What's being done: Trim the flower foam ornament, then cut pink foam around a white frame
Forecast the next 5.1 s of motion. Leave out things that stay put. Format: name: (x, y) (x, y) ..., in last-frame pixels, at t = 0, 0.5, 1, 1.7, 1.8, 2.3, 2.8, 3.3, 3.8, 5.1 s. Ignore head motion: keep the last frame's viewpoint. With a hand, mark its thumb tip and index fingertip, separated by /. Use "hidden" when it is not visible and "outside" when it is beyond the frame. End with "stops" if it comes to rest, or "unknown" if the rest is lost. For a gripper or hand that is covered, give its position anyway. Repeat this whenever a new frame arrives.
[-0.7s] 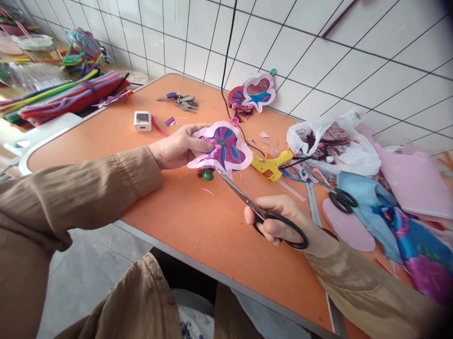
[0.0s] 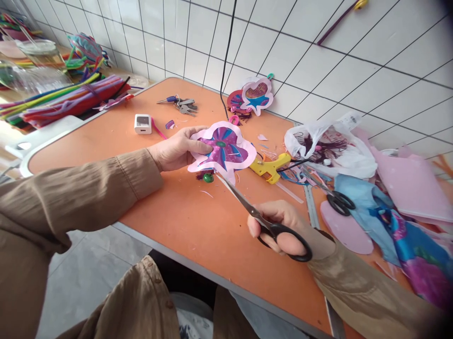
pink and purple foam flower ornament with green bell: (225, 149) (217, 126) (208, 125) (229, 153) (230, 157) (224, 151) (225, 154) (225, 157) (223, 155) (221, 154)
large black-handled scissors: (256, 215) (264, 203) (253, 202) (301, 144) (302, 146) (280, 161) (264, 187) (258, 190) stops
left hand: (218, 151)/(219, 141) (215, 138)/(215, 133) (212, 126)/(212, 126) (232, 158)/(235, 155) (233, 158)/(240, 154) (229, 151)/(219, 154) (229, 158)/(218, 156) (231, 161)/(220, 156) (228, 158)/(220, 154) (228, 158)/(219, 156)
right hand: (281, 242)/(255, 234) (281, 224)/(250, 222) (228, 213)/(243, 211) (260, 152)/(272, 146) (259, 157)/(270, 150) (298, 173)/(258, 177) (267, 211)/(243, 194) (258, 213)/(242, 202) (259, 209)/(244, 202) (259, 216)/(250, 205)

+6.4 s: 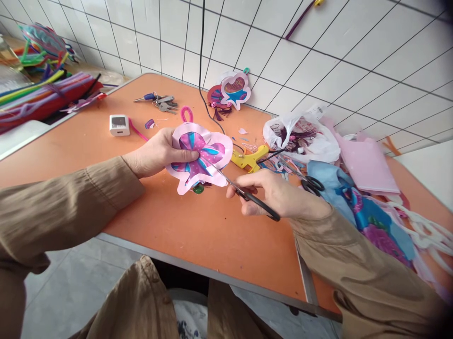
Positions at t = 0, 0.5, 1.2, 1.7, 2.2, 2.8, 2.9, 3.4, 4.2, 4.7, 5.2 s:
pink and purple foam flower ornament with green bell: (200, 155) (197, 168) (191, 185) (189, 188) (190, 189) (190, 187) stops
large black-handled scissors: (234, 186) (234, 200) (225, 215) (221, 220) (220, 219) stops
left hand: (206, 158)/(198, 156) (204, 172)/(201, 161) (197, 197)/(199, 185) (189, 198)/(199, 187) (191, 196)/(198, 187) (189, 198)/(200, 186) (186, 196)/(200, 185) (193, 191)/(200, 184) (189, 190)/(200, 185) (187, 189)/(196, 183) (188, 190)/(196, 185)
right hand: (237, 217)/(231, 202) (246, 229)/(233, 216) (230, 245)/(229, 233) (228, 257)/(227, 239) (223, 252)/(224, 239) (224, 254)/(228, 237) (225, 255)/(228, 237) (230, 253)/(233, 236) (228, 257)/(236, 235) (225, 255)/(235, 237) (223, 253)/(235, 236)

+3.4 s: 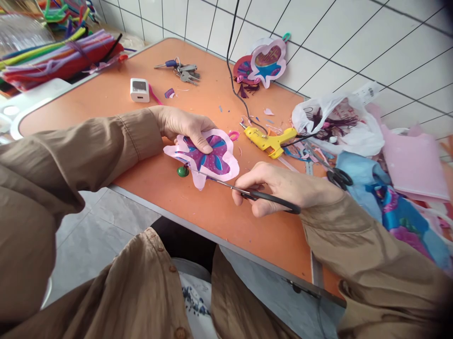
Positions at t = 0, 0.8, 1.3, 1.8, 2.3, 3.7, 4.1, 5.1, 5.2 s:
pink and purple foam flower ornament with green bell: (205, 155) (205, 155) (205, 155) (205, 155) (204, 156) (204, 159) (204, 159) (221, 117) (224, 120)
large black-handled scissors: (236, 188) (236, 189) (234, 190) (234, 190) (232, 192) (230, 192) (231, 192) (300, 110) (288, 112)
left hand: (211, 160)/(217, 157) (207, 159)/(218, 157) (204, 157)/(214, 155) (206, 159)/(213, 157) (206, 162)/(213, 157) (210, 162)/(214, 159) (207, 163)/(216, 160) (227, 110)/(219, 110) (230, 116)/(223, 115)
right hand: (248, 218)/(246, 210) (244, 223)/(249, 210) (240, 221)/(248, 211) (237, 221)/(248, 211) (238, 226)/(243, 212) (238, 227)/(242, 214) (236, 226)/(241, 212) (293, 135)/(273, 132) (270, 132)/(263, 126)

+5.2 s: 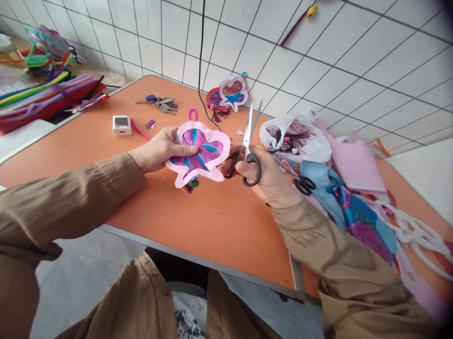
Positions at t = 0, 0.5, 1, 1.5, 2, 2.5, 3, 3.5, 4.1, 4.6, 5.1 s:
pink and purple foam flower ornament with green bell: (200, 152) (205, 159) (207, 164) (218, 162) (206, 181) (200, 186) (199, 194) (226, 171) (216, 173) (200, 152) (210, 154)
large black-handled scissors: (246, 146) (242, 153) (244, 153) (258, 148) (245, 152) (249, 149) (227, 161) (262, 144) (264, 147) (243, 155) (244, 150)
left hand: (203, 149)/(198, 146) (208, 158)/(204, 156) (211, 163)/(208, 166) (211, 145)/(211, 140) (208, 180)/(206, 173) (209, 176)/(201, 179) (212, 188)/(202, 185) (198, 149)/(210, 158) (214, 178)/(220, 176) (199, 150)/(194, 152) (208, 154)/(206, 161)
right hand: (233, 164)/(231, 155) (221, 177)/(222, 157) (219, 177)/(219, 158) (230, 163)/(235, 148) (218, 174)/(224, 160) (227, 168)/(229, 157) (215, 187)/(214, 176) (243, 163)/(238, 148) (241, 161)/(242, 147) (253, 162)/(228, 167) (223, 166)/(227, 159)

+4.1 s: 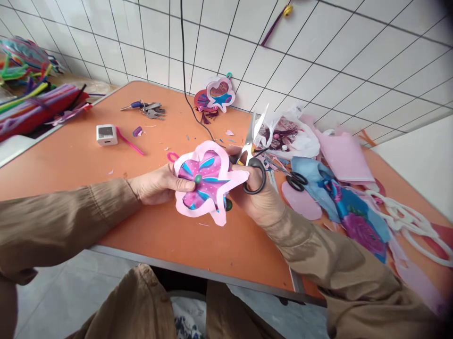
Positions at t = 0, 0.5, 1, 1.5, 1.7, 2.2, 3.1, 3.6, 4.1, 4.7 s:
pink and purple foam flower ornament with green bell: (204, 180) (186, 160) (197, 160) (191, 150) (190, 148) (191, 149) (191, 150) stops
large black-handled scissors: (249, 150) (229, 160) (232, 153) (236, 150) (228, 160) (223, 176) stops
left hand: (201, 186)/(208, 183) (184, 158)/(180, 159) (194, 161)/(194, 168) (192, 162)/(188, 165) (189, 160)/(186, 166) (192, 160)/(187, 164) (191, 161)/(187, 164) stops
right hand: (228, 166)/(229, 151) (239, 166)/(217, 172) (212, 171)/(216, 163) (234, 157)/(220, 161) (238, 163)/(215, 175) (229, 191)/(215, 195) (228, 191)/(220, 196) (225, 191)/(207, 192) (224, 189)/(218, 194) (227, 190)/(207, 190)

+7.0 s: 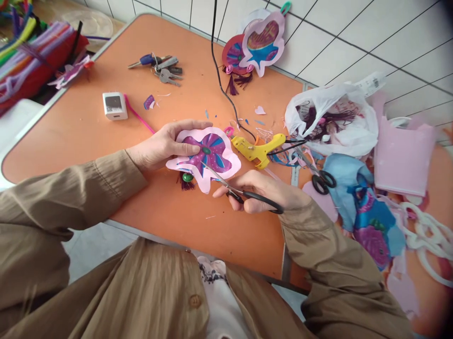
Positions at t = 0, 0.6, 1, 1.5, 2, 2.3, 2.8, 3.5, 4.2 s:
pink and purple foam flower ornament with green bell: (206, 155) (207, 159) (206, 159) (205, 160) (206, 160) (205, 160) (205, 158) (204, 146) (204, 146)
large black-handled scissors: (229, 186) (224, 191) (225, 189) (226, 192) (225, 192) (225, 192) (224, 191) (236, 198) (239, 184)
left hand: (207, 153)/(212, 128) (206, 155)/(213, 134) (206, 155)/(214, 137) (206, 155)/(213, 137) (206, 155)/(213, 137) (207, 155)/(213, 136) (206, 154)/(213, 134) (202, 142)/(207, 119) (205, 144)/(206, 117)
right hand: (243, 212)/(213, 198) (227, 214)/(212, 203) (230, 212)/(216, 203) (228, 214)/(215, 204) (226, 213)/(215, 205) (227, 214)/(214, 204) (228, 215)/(213, 203) (244, 228)/(239, 202) (247, 200)/(241, 184)

